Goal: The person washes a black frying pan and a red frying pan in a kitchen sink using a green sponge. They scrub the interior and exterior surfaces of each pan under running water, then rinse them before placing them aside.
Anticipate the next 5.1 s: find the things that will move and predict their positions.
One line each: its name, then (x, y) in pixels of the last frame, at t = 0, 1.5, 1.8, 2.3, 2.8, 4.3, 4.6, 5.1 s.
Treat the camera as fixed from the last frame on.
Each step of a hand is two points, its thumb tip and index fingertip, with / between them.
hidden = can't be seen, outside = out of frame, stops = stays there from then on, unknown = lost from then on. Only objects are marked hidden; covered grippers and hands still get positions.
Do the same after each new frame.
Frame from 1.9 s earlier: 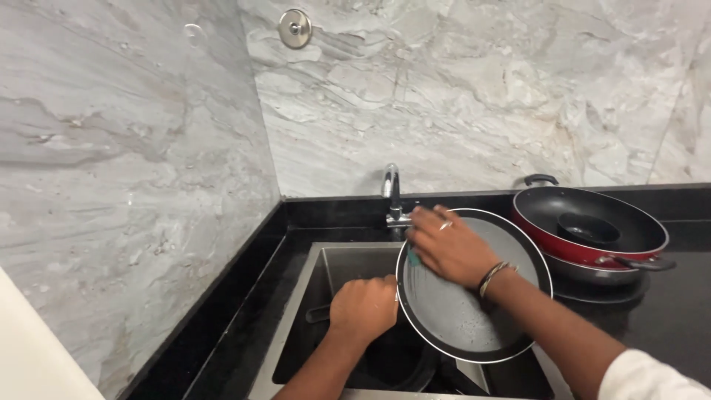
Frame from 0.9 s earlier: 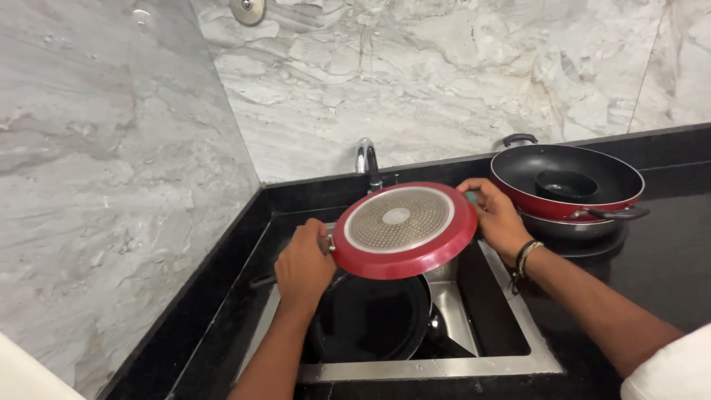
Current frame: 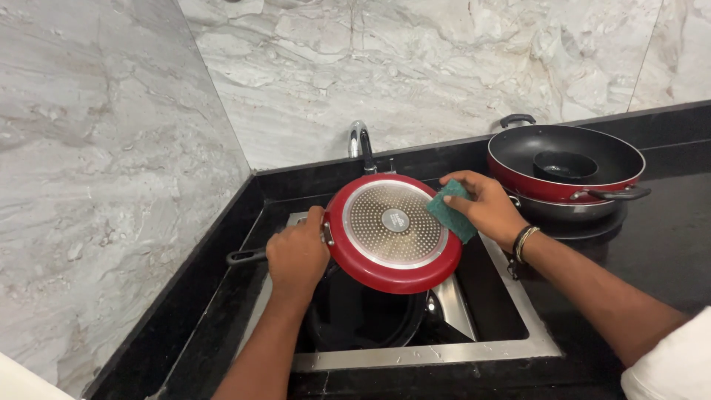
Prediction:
red frying pan: (393, 231) (417, 269) (401, 227) (421, 246) (426, 239) (423, 240) (422, 243) (414, 241)
green sponge: (452, 210) (381, 267) (386, 237) (438, 199) (440, 196) (388, 265) stops
left hand: (315, 227)/(316, 218) (342, 236)/(346, 223) (323, 225)/(325, 209) (345, 231)/(341, 219) (367, 266)/(358, 221) (366, 232)/(362, 213) (365, 231)/(360, 216) (361, 232)/(351, 215)
right hand: (445, 197)/(440, 184) (394, 271)/(367, 244) (395, 264)/(366, 240) (427, 210)/(443, 167) (431, 213)/(430, 161) (397, 276)/(376, 251) (398, 278)/(378, 255) (411, 281)/(382, 265)

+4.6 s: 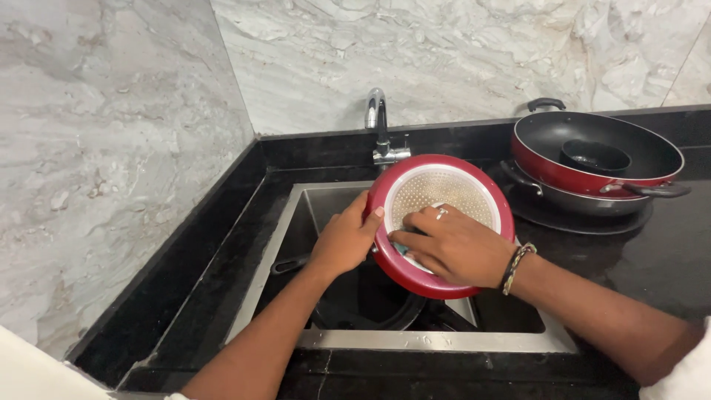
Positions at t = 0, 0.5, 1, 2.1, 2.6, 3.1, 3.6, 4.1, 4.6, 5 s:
red frying pan: (440, 227) (431, 224) (431, 224) (433, 228) (431, 228) (431, 223) (429, 240) (461, 221) (448, 211) (447, 216)
green sponge: (403, 244) (404, 247) (402, 245) hidden hidden (427, 187) (411, 237) (418, 224) (404, 259) (410, 197)
left hand: (380, 208)/(375, 191) (376, 209)/(365, 190) (374, 208)/(359, 188) (378, 213)/(364, 195) (375, 213)/(360, 193) (374, 210)/(364, 185) (382, 216)/(379, 197) (388, 198)/(384, 202) (388, 196)/(381, 208) (379, 194)/(380, 206)
right hand: (413, 261)/(394, 235) (426, 265)/(396, 246) (420, 265)/(396, 242) (414, 248)/(392, 221) (415, 249)/(388, 226) (426, 207)/(423, 171) (415, 247)/(391, 225) (417, 236)/(412, 209) (419, 271)/(398, 250) (415, 222)/(404, 189)

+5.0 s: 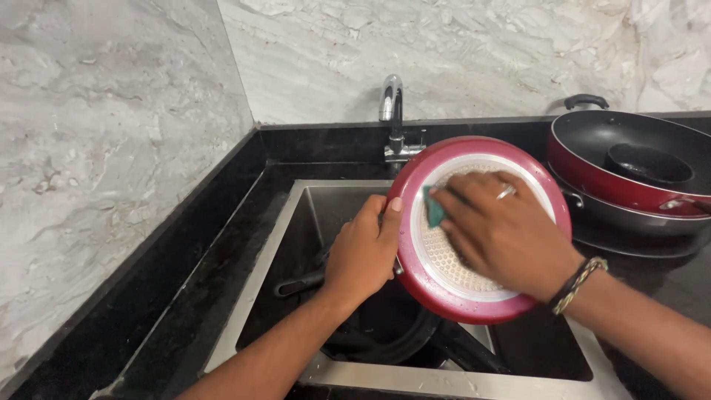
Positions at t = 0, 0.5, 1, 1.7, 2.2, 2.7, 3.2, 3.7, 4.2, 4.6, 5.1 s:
green sponge: (437, 207) (429, 251) (434, 261) (441, 238) (438, 238) (435, 235) (460, 174) (434, 213) (480, 170) (419, 268) (489, 177)
right hand: (442, 236)/(430, 197) (441, 277)/(421, 239) (456, 273)/(424, 242) (455, 263)/(429, 228) (454, 261)/(427, 220) (439, 282)/(412, 243) (456, 221)/(441, 168) (447, 250)/(425, 194) (475, 207)/(467, 159) (447, 303)/(402, 272) (492, 215)/(476, 168)

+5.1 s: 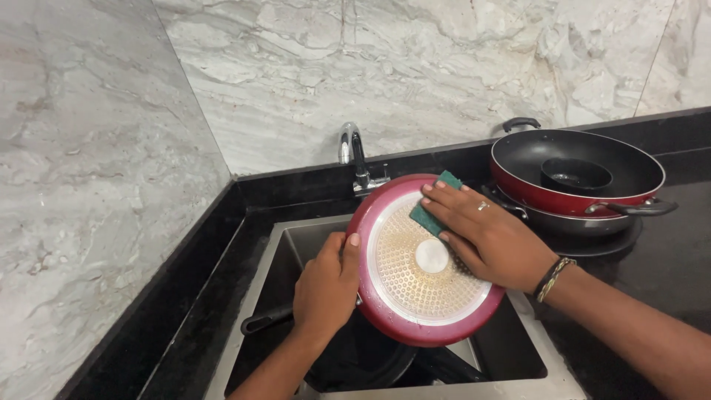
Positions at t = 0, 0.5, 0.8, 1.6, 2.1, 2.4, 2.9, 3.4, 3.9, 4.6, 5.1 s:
red frying pan: (428, 260) (425, 261) (423, 262) (425, 264) (429, 259) (428, 260) (424, 239) (405, 230) (394, 228) (410, 247) (410, 254)
green sponge: (437, 203) (408, 263) (429, 230) (375, 261) (389, 322) (391, 319) (432, 301) (426, 287) (455, 256) (492, 222) (497, 227)
left hand: (354, 236)/(355, 240) (352, 236)/(353, 242) (353, 236)/(354, 243) (342, 235)/(358, 249) (348, 236)/(363, 253) (347, 239)/(359, 259) (334, 235)/(360, 252) (319, 231)/(346, 248) (308, 226)/(333, 248) (325, 228)/(338, 240) (327, 228)/(336, 242)
right hand: (444, 237)/(424, 197) (431, 286)/(399, 266) (441, 263)/(415, 248) (385, 311)/(364, 260) (421, 368)/(405, 357) (420, 368)/(397, 349) (457, 359)/(433, 353) (450, 315)/(428, 305) (468, 277)/(457, 264) (499, 230)/(493, 201) (503, 221)/(494, 199)

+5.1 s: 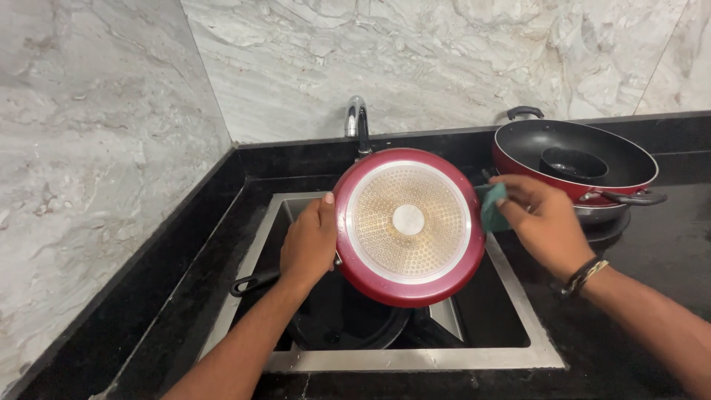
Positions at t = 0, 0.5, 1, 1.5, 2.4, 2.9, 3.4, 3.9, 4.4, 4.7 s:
red frying pan: (408, 227) (425, 234) (431, 233) stops
green sponge: (494, 208) (473, 198) (393, 252) (386, 199) (381, 210) (430, 176) (429, 164) (395, 222) (408, 212) (418, 210)
left hand: (329, 195)/(336, 210) (350, 202)/(357, 226) (351, 201)/(362, 226) (352, 204)/(365, 220) (363, 216)/(359, 205) (369, 213)/(365, 205) stops
right hand: (501, 202)/(493, 181) (480, 214)/(484, 169) (416, 284)/(376, 256) (402, 228)/(367, 188) (395, 238)/(364, 204) (435, 191)/(422, 146) (432, 188)/(423, 144) (404, 245)/(378, 212) (403, 245)/(388, 205) (409, 234)/(404, 194)

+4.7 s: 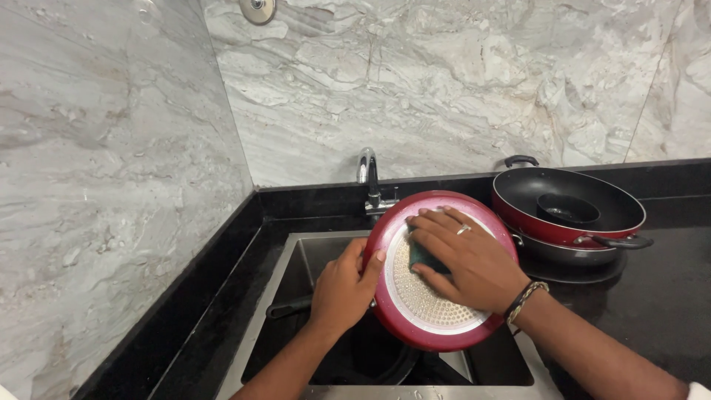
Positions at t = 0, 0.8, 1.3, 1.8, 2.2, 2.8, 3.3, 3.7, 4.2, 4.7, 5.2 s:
green sponge: (424, 250) (416, 256) (425, 239) (435, 233) (429, 234) (459, 262) (478, 302) (476, 338) (438, 360) (384, 320) (372, 303)
left hand: (381, 251)/(376, 245) (382, 252)/(376, 246) (381, 251)/(375, 246) (380, 251)/(374, 248) (379, 251)/(372, 246) (378, 252)/(373, 249) (379, 251)/(373, 249) (378, 251)/(373, 251) (376, 250)/(372, 257) (373, 251)/(369, 257) (364, 245)/(365, 264)
right hand: (417, 272)/(412, 236) (420, 271)/(411, 239) (427, 255)/(430, 221) (425, 257)/(434, 223) (413, 275)/(413, 237) (444, 284)/(464, 237) (474, 327)/(477, 276) (479, 361)/(467, 303) (467, 379)/(436, 325) (418, 340)/(380, 292) (381, 324)/(374, 289)

